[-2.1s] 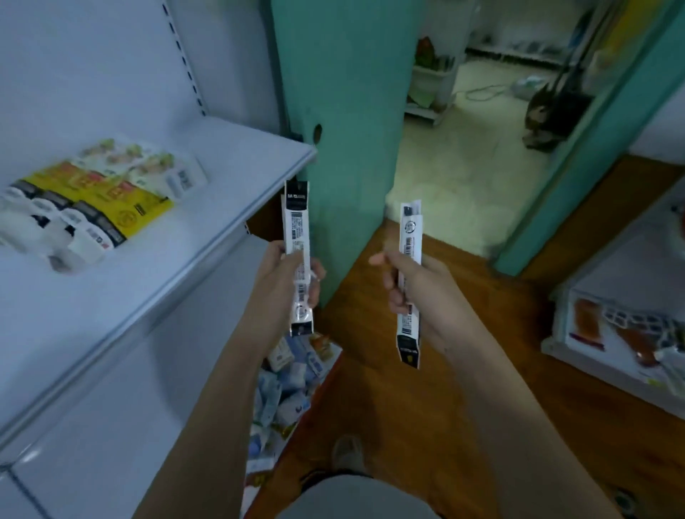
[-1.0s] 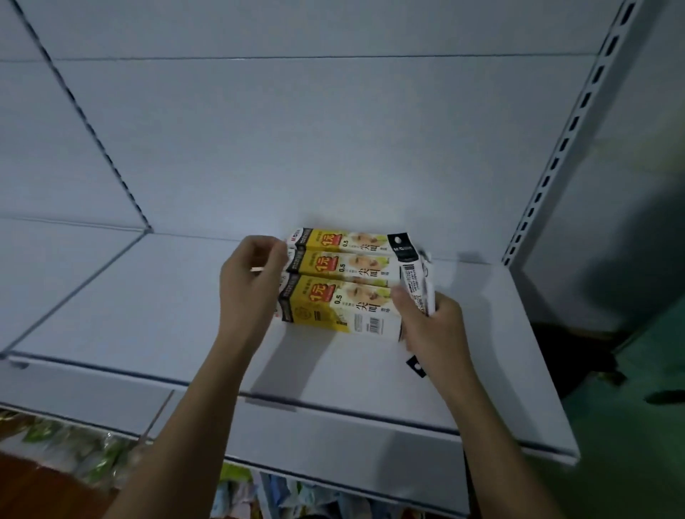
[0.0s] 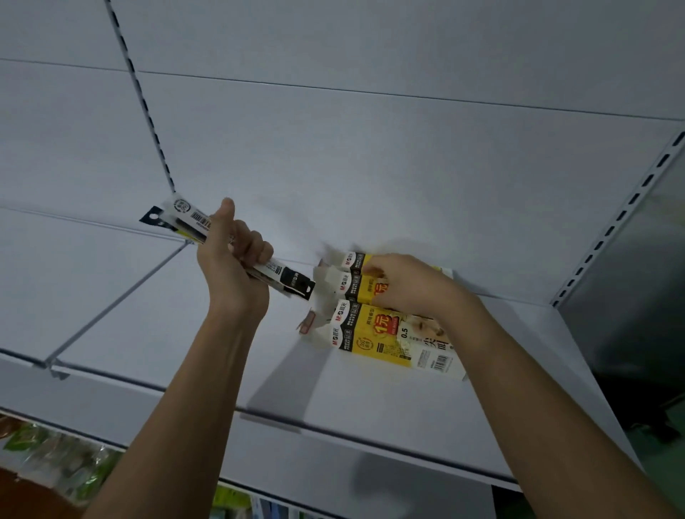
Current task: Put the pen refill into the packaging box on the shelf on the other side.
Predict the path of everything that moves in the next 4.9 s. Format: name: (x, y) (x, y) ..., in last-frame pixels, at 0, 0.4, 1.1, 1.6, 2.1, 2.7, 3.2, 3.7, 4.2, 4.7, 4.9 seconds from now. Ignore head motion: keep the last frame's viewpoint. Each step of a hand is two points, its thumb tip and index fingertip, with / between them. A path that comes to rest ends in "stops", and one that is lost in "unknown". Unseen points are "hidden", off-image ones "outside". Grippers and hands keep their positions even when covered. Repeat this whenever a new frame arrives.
bunch of packaged pen refills: (229, 246) (223, 220) (382, 146) (395, 149) (435, 186) (419, 214) hidden hidden hidden hidden hidden
yellow pen refill box: (377, 289) (374, 269) (401, 264) (403, 267) (404, 280) (404, 264) (402, 261) (398, 295) (384, 284) (389, 286) (389, 286)
yellow pen refill box: (391, 336) (391, 336) (391, 336) (391, 336) (391, 336) (391, 336) (391, 336) (391, 336) (385, 324) (371, 328) (384, 350)
left hand: (234, 202)/(228, 241) (209, 166)/(231, 203) (398, 99)/(410, 154) (414, 100)/(423, 154) (478, 188)/(432, 157) (423, 207)/(434, 201) (419, 245)/(405, 235) (357, 285)/(355, 253) (378, 331)/(373, 288) (323, 321)/(323, 294) (239, 383)/(242, 343)
right hand: (372, 299)/(359, 272) (356, 283)/(353, 242) (394, 268)/(409, 229) (398, 265)/(415, 227) (399, 260)/(412, 225) (398, 264)/(410, 224) (393, 265)/(404, 225) (391, 294)/(382, 282) (382, 296)/(388, 274) (375, 310)/(372, 322) (326, 385)/(322, 401)

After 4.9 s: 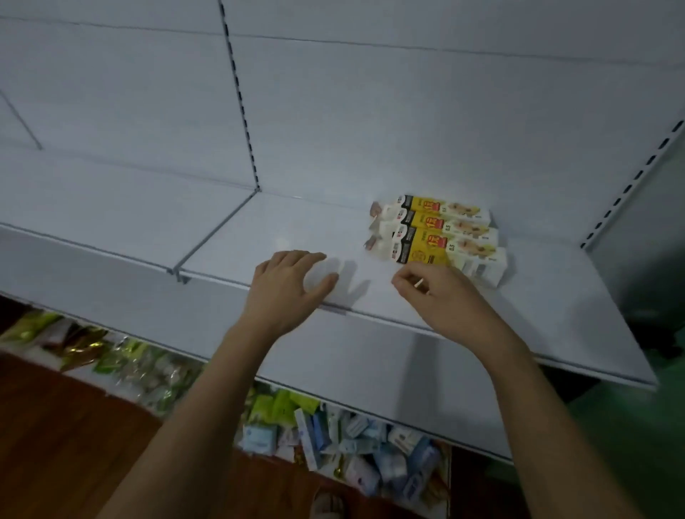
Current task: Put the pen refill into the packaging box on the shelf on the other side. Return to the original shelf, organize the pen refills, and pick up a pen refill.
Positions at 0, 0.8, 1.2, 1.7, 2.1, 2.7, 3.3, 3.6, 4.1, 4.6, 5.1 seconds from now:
left hand: (332, 276)/(323, 258) outside outside outside outside outside outside outside outside outside outside
right hand: (397, 279)/(394, 290) (70, 489)/(93, 464) outside outside outside outside outside outside outside outside outside

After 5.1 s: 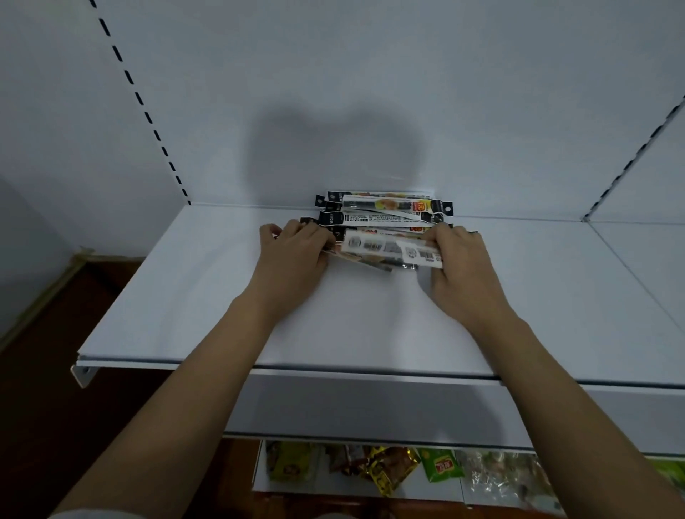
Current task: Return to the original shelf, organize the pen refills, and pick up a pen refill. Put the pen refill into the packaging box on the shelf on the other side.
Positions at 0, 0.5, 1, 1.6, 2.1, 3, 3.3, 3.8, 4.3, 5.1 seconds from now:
bunch of packaged pen refills: (348, 257) (366, 270) (365, 209) (380, 233) (606, 386) outside outside outside outside outside
bunch of packaged pen refills: (405, 250) (442, 231) (483, 231) (491, 259) outside hidden hidden hidden hidden outside
left hand: (319, 251)/(327, 242) (357, 267)/(351, 261) (374, 224)/(385, 225) (393, 222)/(401, 230) (628, 403)/(652, 390) outside outside outside outside outside
right hand: (437, 260)/(423, 250) (433, 230)/(447, 264) (444, 213)/(473, 247) (460, 243)/(477, 259) outside unknown

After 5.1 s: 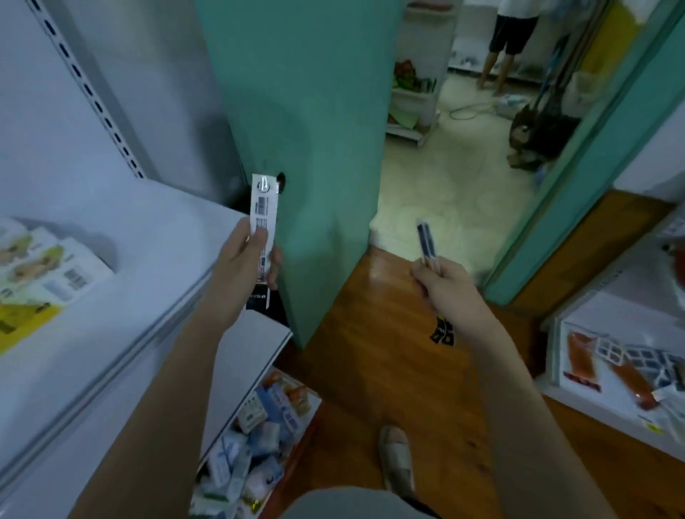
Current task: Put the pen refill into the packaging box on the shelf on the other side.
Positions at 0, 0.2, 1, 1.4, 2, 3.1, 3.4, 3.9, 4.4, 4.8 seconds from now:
yellow pen refill box: (27, 273) (27, 273) (27, 273) (27, 273) outside outside outside outside outside outside
bunch of packaged pen refills: (261, 241) (246, 161) (27, 140) outside outside outside outside outside outside outside
bunch of packaged pen refills: (435, 281) (368, 183) (22, 125) outside outside outside outside outside outside outside
left hand: (262, 230)/(278, 227) (242, 162)/(253, 150) outside outside outside outside outside outside outside outside
right hand: (415, 262)/(412, 281) (342, 169)/(340, 179) outside outside outside outside outside outside outside outside

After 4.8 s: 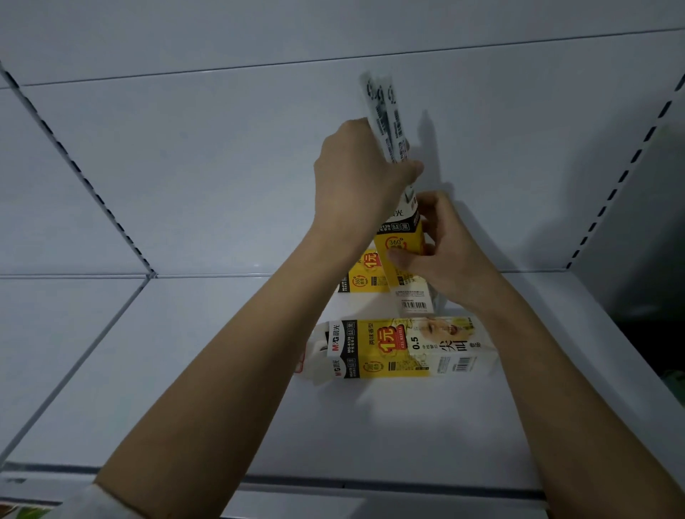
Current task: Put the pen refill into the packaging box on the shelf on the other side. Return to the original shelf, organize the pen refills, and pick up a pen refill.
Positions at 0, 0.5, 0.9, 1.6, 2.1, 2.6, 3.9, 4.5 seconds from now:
yellow pen refill box: (405, 255) (395, 254) (402, 254) (394, 252) (398, 263) (387, 302) hidden hidden
bunch of packaged pen refills: (389, 144) (373, 151) (390, 181) hidden hidden hidden hidden hidden
bunch of packaged pen refills: (395, 144) (377, 151) (392, 181) hidden hidden hidden hidden hidden
left hand: (420, 158)/(392, 138) (404, 96)/(368, 84) (428, 171)/(408, 165) (392, 182)/(386, 188) (364, 263)/(352, 264) (306, 326)/(301, 313) outside outside
right hand: (384, 251)/(404, 209) (376, 257)/(395, 211) (376, 254)/(395, 211) (371, 253)/(389, 217) (378, 290)/(374, 239) (369, 272)/(364, 264) outside outside

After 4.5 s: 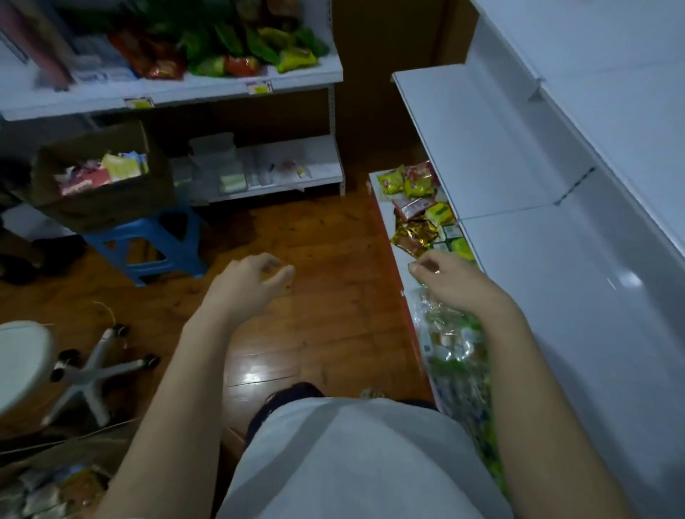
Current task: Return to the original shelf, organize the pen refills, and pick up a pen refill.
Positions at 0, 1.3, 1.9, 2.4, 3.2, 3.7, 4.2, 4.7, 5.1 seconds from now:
left hand: (294, 266)/(282, 263) outside/(358, 3) outside outside outside outside outside outside outside
right hand: (408, 261)/(410, 267) (390, 14)/(391, 23) outside outside outside outside outside outside outside

